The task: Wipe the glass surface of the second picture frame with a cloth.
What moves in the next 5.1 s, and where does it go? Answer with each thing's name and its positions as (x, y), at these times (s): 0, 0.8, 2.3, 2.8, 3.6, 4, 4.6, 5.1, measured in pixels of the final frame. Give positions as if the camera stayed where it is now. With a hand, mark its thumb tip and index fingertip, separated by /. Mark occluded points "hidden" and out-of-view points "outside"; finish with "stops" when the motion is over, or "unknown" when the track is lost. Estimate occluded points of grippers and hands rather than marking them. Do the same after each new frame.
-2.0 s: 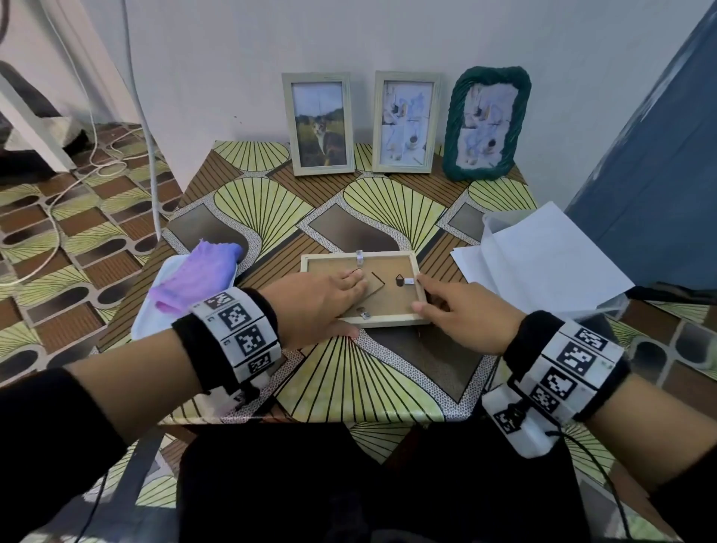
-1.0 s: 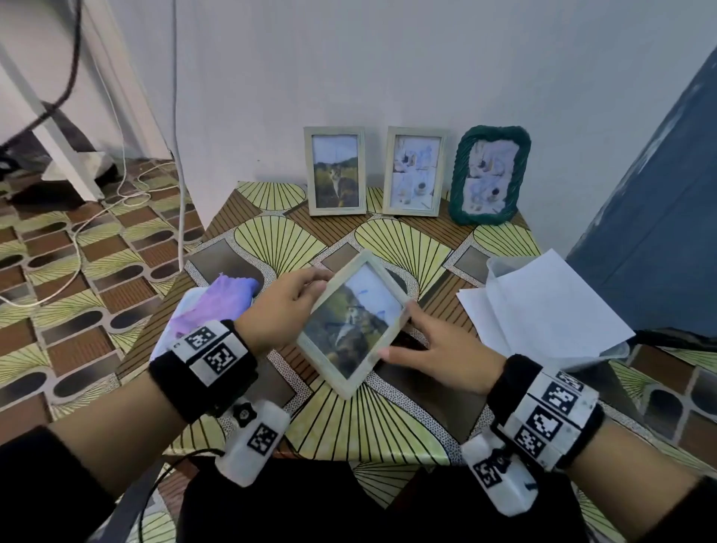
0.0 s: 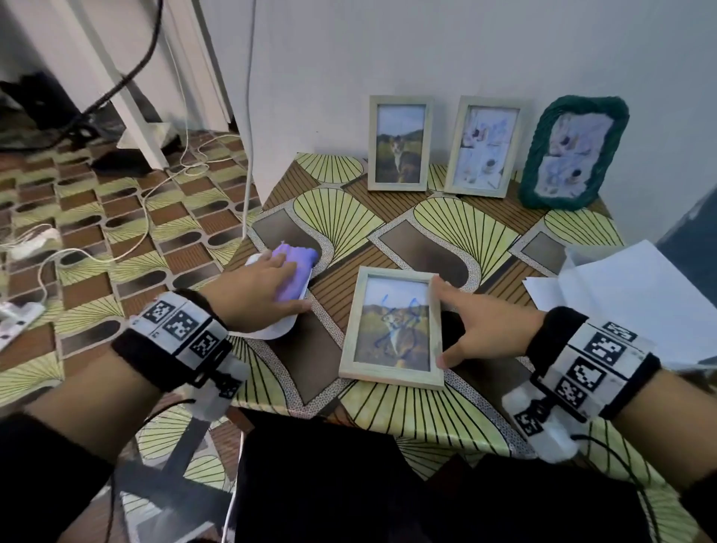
pale wooden frame with cat photo: (394, 326) (394, 325) (438, 300) (437, 290) (441, 293) stops
purple cloth: (291, 270) (371, 242) (434, 290) (433, 277) (434, 271) (426, 280) (453, 305) (437, 272)
left hand: (307, 303)/(293, 274) (367, 263)/(366, 259) (419, 338)/(406, 261) (412, 314)/(409, 252) (424, 328)/(414, 253) (424, 327)/(411, 257) (423, 335)/(410, 255) (423, 334)/(410, 255)
right hand: (438, 362)/(428, 277) (438, 342)/(447, 277) (431, 300)/(436, 283) (447, 295)/(422, 275) (442, 297)/(422, 262) (438, 317)/(403, 283) (471, 322)/(444, 316) (464, 289)/(444, 289)

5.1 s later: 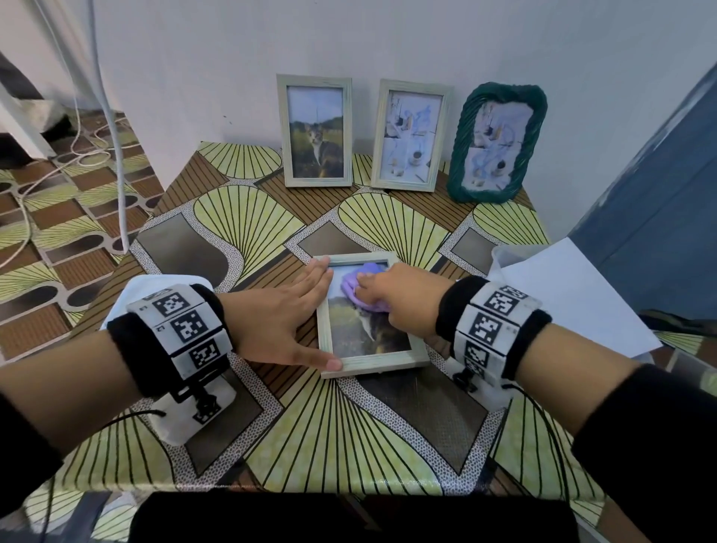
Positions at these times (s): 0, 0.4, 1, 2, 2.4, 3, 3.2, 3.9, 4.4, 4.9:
pale wooden frame with cat photo: (369, 312) (368, 313) (365, 315) (366, 314) (366, 315) (366, 313) (367, 314) (373, 349) (366, 340) (361, 337)
purple cloth: (361, 284) (346, 298) (375, 329) (346, 303) (377, 327) (347, 284) (346, 292) (374, 354) (372, 346) (323, 286)
left hand: (342, 366)/(330, 266) (342, 366)/(330, 268) (337, 375)/(330, 269) (337, 374)/(331, 269) (335, 376)/(331, 269) (339, 370)/(332, 267) (340, 374)/(333, 267) (332, 414)/(341, 294) (396, 396)/(380, 321) (315, 298)/(328, 301)
right hand: (390, 302)/(371, 301) (364, 328)/(334, 314) (396, 355)/(372, 339) (349, 334)/(325, 313) (408, 340)/(390, 356) (353, 302)/(345, 291) (332, 319)/(333, 309) (415, 363)/(398, 313) (401, 360)/(397, 307) (393, 336)/(387, 300)

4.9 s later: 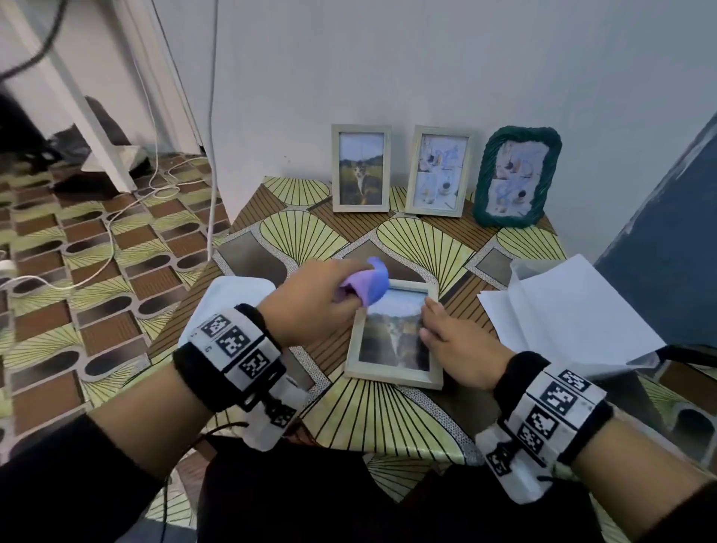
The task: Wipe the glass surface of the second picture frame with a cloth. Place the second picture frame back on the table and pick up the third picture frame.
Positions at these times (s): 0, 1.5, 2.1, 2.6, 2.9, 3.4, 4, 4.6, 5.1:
pale wooden frame with cat photo: (395, 333) (389, 327) (416, 264) (406, 259) (372, 241) (303, 162) (277, 159) (282, 171) (281, 170)
purple cloth: (367, 282) (233, 307) stops
left hand: (363, 289)/(372, 292) (366, 343)/(362, 317) (366, 253)/(373, 234) (356, 256)/(366, 233) (333, 250)/(332, 184) (275, 142)/(259, 103) (258, 153)/(240, 120) (264, 158)/(238, 129) (325, 142)/(326, 127)
right hand: (423, 331)/(419, 303) (417, 323)/(420, 323) (462, 260)/(447, 265) (446, 253)/(434, 255) (412, 242)/(404, 220) (334, 169)/(334, 113) (310, 168)/(301, 121) (301, 167)/(316, 141) (377, 128)/(375, 116)

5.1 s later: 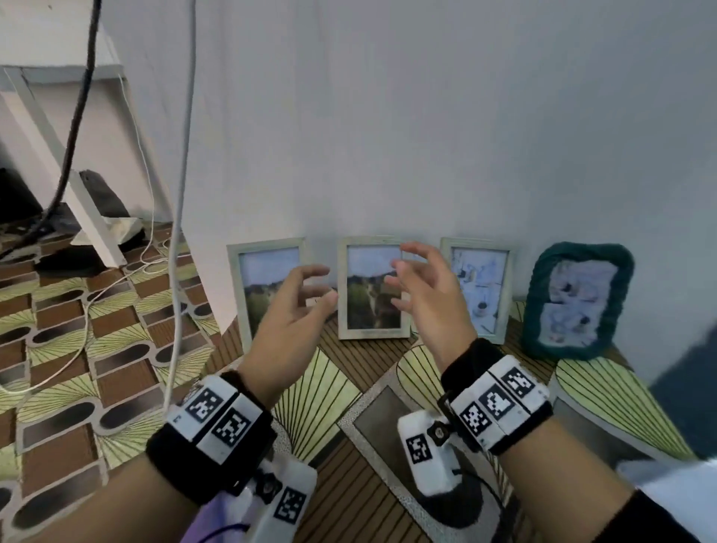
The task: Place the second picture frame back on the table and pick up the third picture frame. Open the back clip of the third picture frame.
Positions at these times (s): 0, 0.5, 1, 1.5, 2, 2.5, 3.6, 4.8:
pale wooden frame with coffee collage photo: (476, 289) (473, 290) (469, 293) (492, 276) (541, 441) outside outside outside
left hand: (331, 287)/(333, 264) (452, 281)/(435, 248) (448, 286)/(432, 261) (446, 229)/(466, 240) (404, 420)/(453, 389) outside outside outside/(384, 508)
right hand: (401, 261)/(398, 244) (508, 279)/(523, 261) (501, 281)/(514, 275) (576, 264)/(530, 277) outside/(671, 422) outside outside outside

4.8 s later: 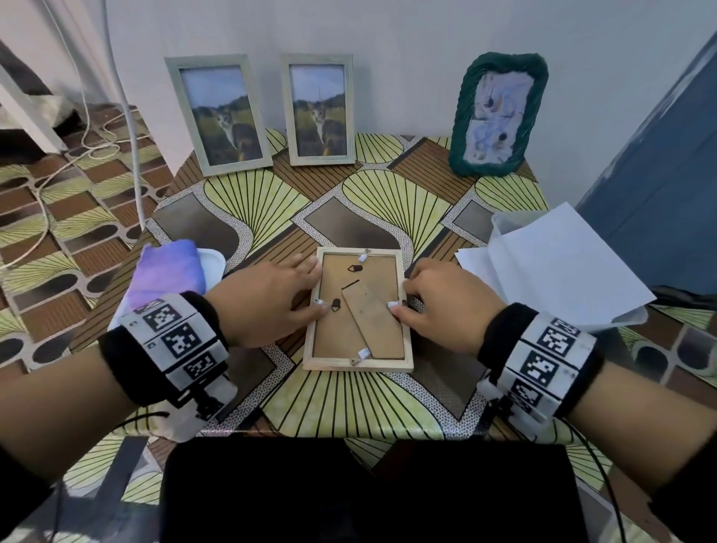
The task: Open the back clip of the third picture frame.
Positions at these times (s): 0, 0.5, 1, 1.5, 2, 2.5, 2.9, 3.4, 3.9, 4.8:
left hand: (326, 303)/(323, 256) (319, 275)/(309, 286) (322, 288)/(323, 277) (299, 381)/(310, 355) (308, 309)/(302, 271) (313, 280)/(309, 250) (305, 302)/(305, 262) (305, 280)/(301, 277) (305, 274)/(285, 284) (313, 283)/(341, 260)
right hand: (389, 301)/(411, 308) (393, 276)/(420, 289) (393, 275)/(404, 283) (376, 296)/(366, 253) (409, 310)/(416, 311) (414, 290)/(417, 291) (404, 291)/(436, 298) (404, 280)/(435, 296) (410, 278)/(423, 292) (395, 340)/(417, 339)

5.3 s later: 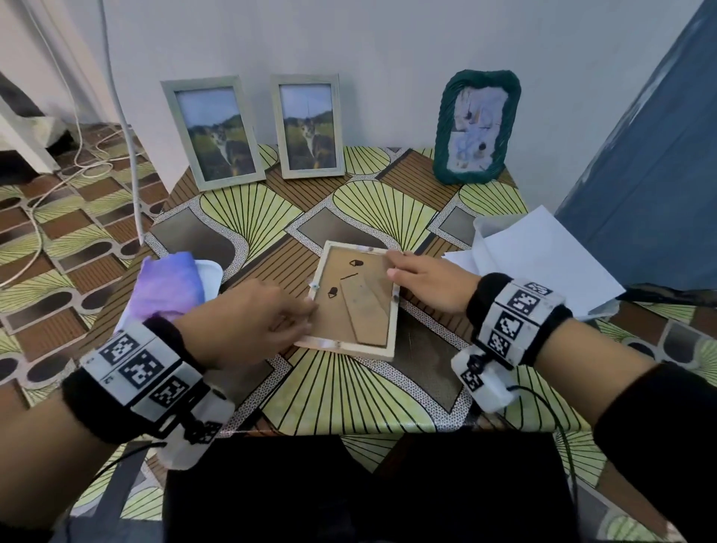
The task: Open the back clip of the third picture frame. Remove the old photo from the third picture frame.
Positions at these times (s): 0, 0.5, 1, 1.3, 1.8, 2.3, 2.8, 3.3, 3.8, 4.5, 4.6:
brown back board with stand: (353, 298) (357, 296) (359, 297) (359, 294) (359, 290) (308, 250) (236, 305) (247, 307) (278, 297) stops
left hand: (314, 321)/(317, 313) (330, 296)/(346, 273) (359, 327)/(377, 283) (358, 316)/(370, 283) (363, 285)/(382, 268) (302, 241)/(318, 229) (234, 293)/(278, 267) (272, 293)/(294, 273) (354, 312)/(329, 260) (344, 334)/(334, 249) (345, 332)/(334, 249)
right hand: (392, 272)/(391, 268) (389, 298)/(382, 265) (395, 356)/(390, 272) (393, 355)/(388, 269) (395, 354)/(395, 261) (394, 354)/(389, 262) (391, 351)/(387, 264) (381, 321)/(384, 263) (369, 310)/(387, 263) (372, 325)/(382, 253) (372, 324)/(380, 256)

